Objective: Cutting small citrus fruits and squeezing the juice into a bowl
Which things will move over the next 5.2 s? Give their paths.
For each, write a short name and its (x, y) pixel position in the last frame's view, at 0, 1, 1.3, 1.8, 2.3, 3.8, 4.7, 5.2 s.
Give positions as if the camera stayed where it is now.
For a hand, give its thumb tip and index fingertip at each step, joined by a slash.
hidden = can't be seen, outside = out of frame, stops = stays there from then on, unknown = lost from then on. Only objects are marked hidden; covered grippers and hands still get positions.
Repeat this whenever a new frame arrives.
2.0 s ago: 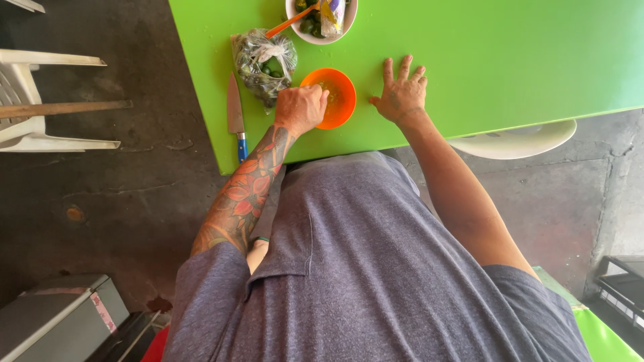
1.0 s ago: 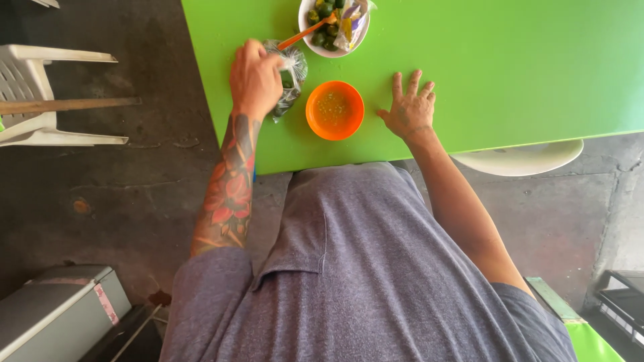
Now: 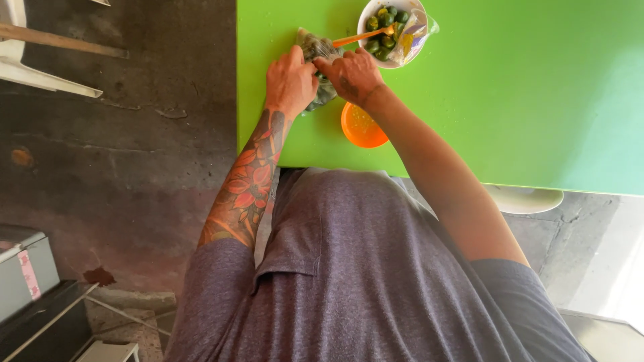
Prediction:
blue-handled kitchen knife: hidden hidden hidden (273, 112) (306, 80) (388, 110) (263, 100) (268, 107)
small green calamansi: hidden hidden hidden (327, 74) (368, 95) (401, 95) (396, 96) (365, 117)
left hand: (317, 78)/(310, 70) (302, 80)/(289, 66) (290, 70)/(293, 60) (280, 138)/(267, 125) (304, 112)/(295, 104) (363, 117)/(361, 113) (266, 117)/(257, 110) (364, 128)/(368, 106)
right hand: (330, 74)/(324, 66) (323, 78)/(320, 71) (319, 73)/(316, 67) (317, 75)/(316, 60) (372, 106)/(369, 82) (409, 102)/(410, 94) (391, 106)/(394, 85) (370, 116)/(368, 111)

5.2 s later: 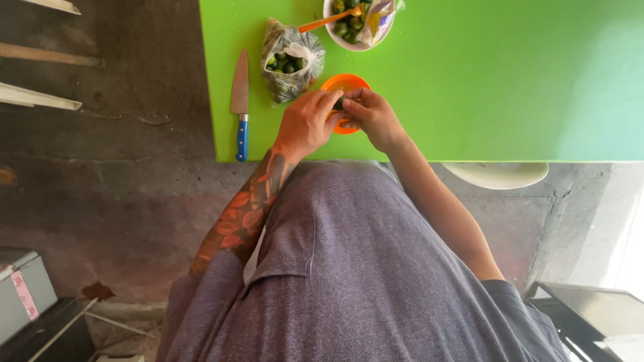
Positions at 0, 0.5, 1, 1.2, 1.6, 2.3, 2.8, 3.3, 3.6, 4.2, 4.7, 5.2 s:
small green calamansi: (339, 104) (336, 100) hidden hidden hidden (337, 95) (341, 99) (338, 2) hidden hidden hidden hidden
left hand: (340, 115)/(341, 92) (336, 109)/(330, 102) (341, 103)/(336, 104) (344, 102)/(335, 100) (345, 97)/(332, 101) (334, 95)/(334, 91) (341, 100)/(329, 101) (343, 19)/(337, 6) (287, 60)/(282, 63) (287, 61)/(288, 40) (289, 57)/(283, 48) (269, 51)/(273, 40)
right hand: (345, 103)/(342, 98) (395, 98)/(416, 79) (390, 111)/(417, 81) (391, 111)/(417, 81) (390, 110)/(417, 81) (391, 109)/(416, 81) (391, 109)/(417, 80) (390, 111)/(416, 82) stops

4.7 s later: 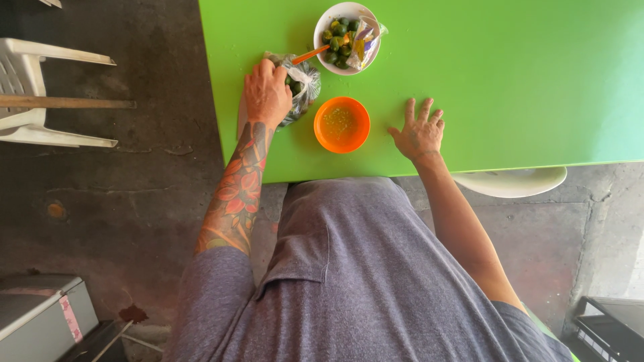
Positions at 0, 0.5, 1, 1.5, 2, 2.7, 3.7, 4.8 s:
blue-handled kitchen knife: (241, 127) (241, 127) (241, 127) (241, 127) (241, 127) (249, 128) (350, 103) (356, 76)
clear plastic bag of calamansi: (297, 88) (293, 90) (291, 89) (295, 82) (284, 82) stops
small green calamansi: hidden hidden hidden hidden (277, 77) (334, 102) (343, 93) (349, 72)
left hand: (287, 85)/(280, 78) (269, 82)/(271, 72) (274, 75)/(273, 62) (286, 71)/(281, 58) (283, 81)/(273, 71) (256, 147)/(244, 139) (327, 134)/(318, 123) (335, 105)/(331, 103)
right hand: (389, 129)/(413, 99) (389, 130)/(413, 101) (389, 129)/(413, 100) (390, 129)/(413, 99) (395, 125)/(411, 104) (342, 108)/(330, 94) (352, 100)/(346, 86) (350, 79)/(351, 68)

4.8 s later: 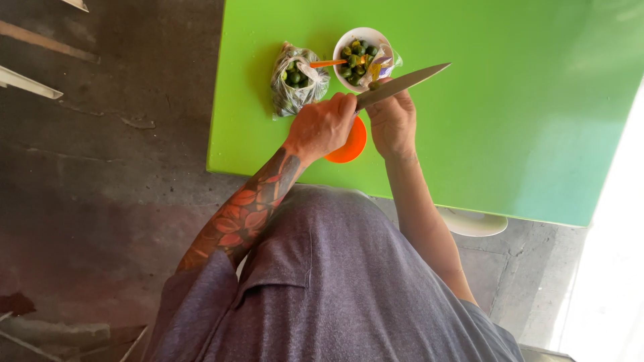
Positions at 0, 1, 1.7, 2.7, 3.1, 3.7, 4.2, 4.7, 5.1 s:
blue-handled kitchen knife: (378, 93) (237, 110) (239, 117) stops
small green calamansi: (375, 86) (349, 127) (339, 131) hidden hidden (359, 62) hidden hidden hidden
left hand: (355, 113)/(352, 110) (254, 132)/(241, 122) (337, 138)/(337, 129) (341, 132)/(330, 133) (331, 132)/(330, 129) (357, 69)/(356, 53) (289, 89)/(288, 80) (289, 105)/(279, 92) (291, 100)/(282, 90)
right hand: (375, 93)/(378, 84) (349, 133)/(350, 121) (370, 124)/(376, 119) (375, 148)/(403, 121) stops

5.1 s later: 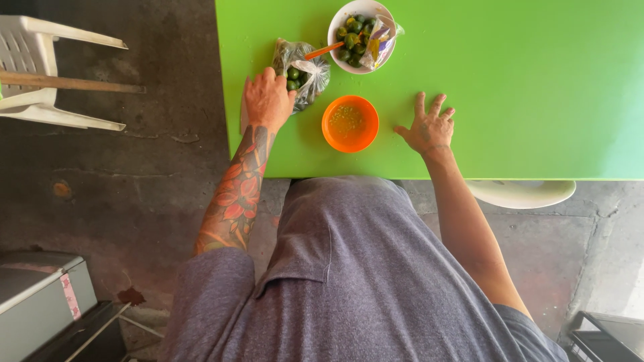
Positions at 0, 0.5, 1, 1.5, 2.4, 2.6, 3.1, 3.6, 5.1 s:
blue-handled kitchen knife: (243, 121) (243, 121) (247, 119) (242, 126) (361, 55) (367, 49) (368, 42) (373, 47) (247, 114)
small green calamansi: hidden hidden (322, 106) (312, 94) (362, 49) (363, 44) (363, 42) (365, 45) (365, 56)
left hand: (293, 95)/(281, 88) (302, 97)/(301, 98) (266, 140)/(251, 127) (248, 140)/(240, 131) (343, 82)/(341, 73) (347, 71)/(348, 59) (348, 65)/(347, 57) (344, 72)/(350, 62) (253, 131)/(247, 130)
right hand: (394, 129)/(422, 94) (338, 112)/(342, 88) (321, 112)/(324, 100) (310, 105)/(309, 91) (368, 52)/(363, 45) (370, 50)/(365, 46) (368, 51)/(365, 40) (370, 51)/(369, 40) (369, 62)/(368, 47)

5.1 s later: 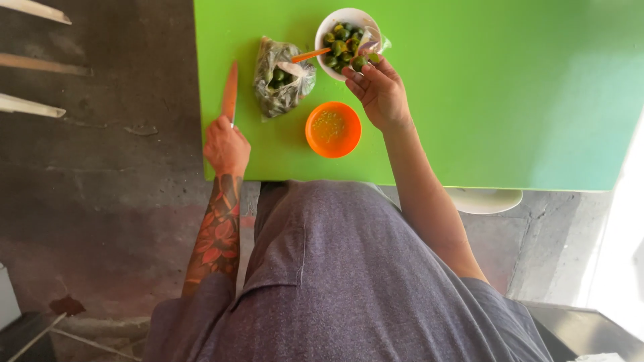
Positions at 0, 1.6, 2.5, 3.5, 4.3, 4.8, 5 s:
small green calamansi: (359, 63) (321, 120) hidden hidden (329, 121) hidden hidden
left hand: (234, 128)/(228, 127) (322, 127)/(320, 118) (329, 126)/(322, 126) (330, 120)/(320, 125) (328, 124)/(320, 124) (336, 126)/(324, 127) (333, 127)/(323, 129)

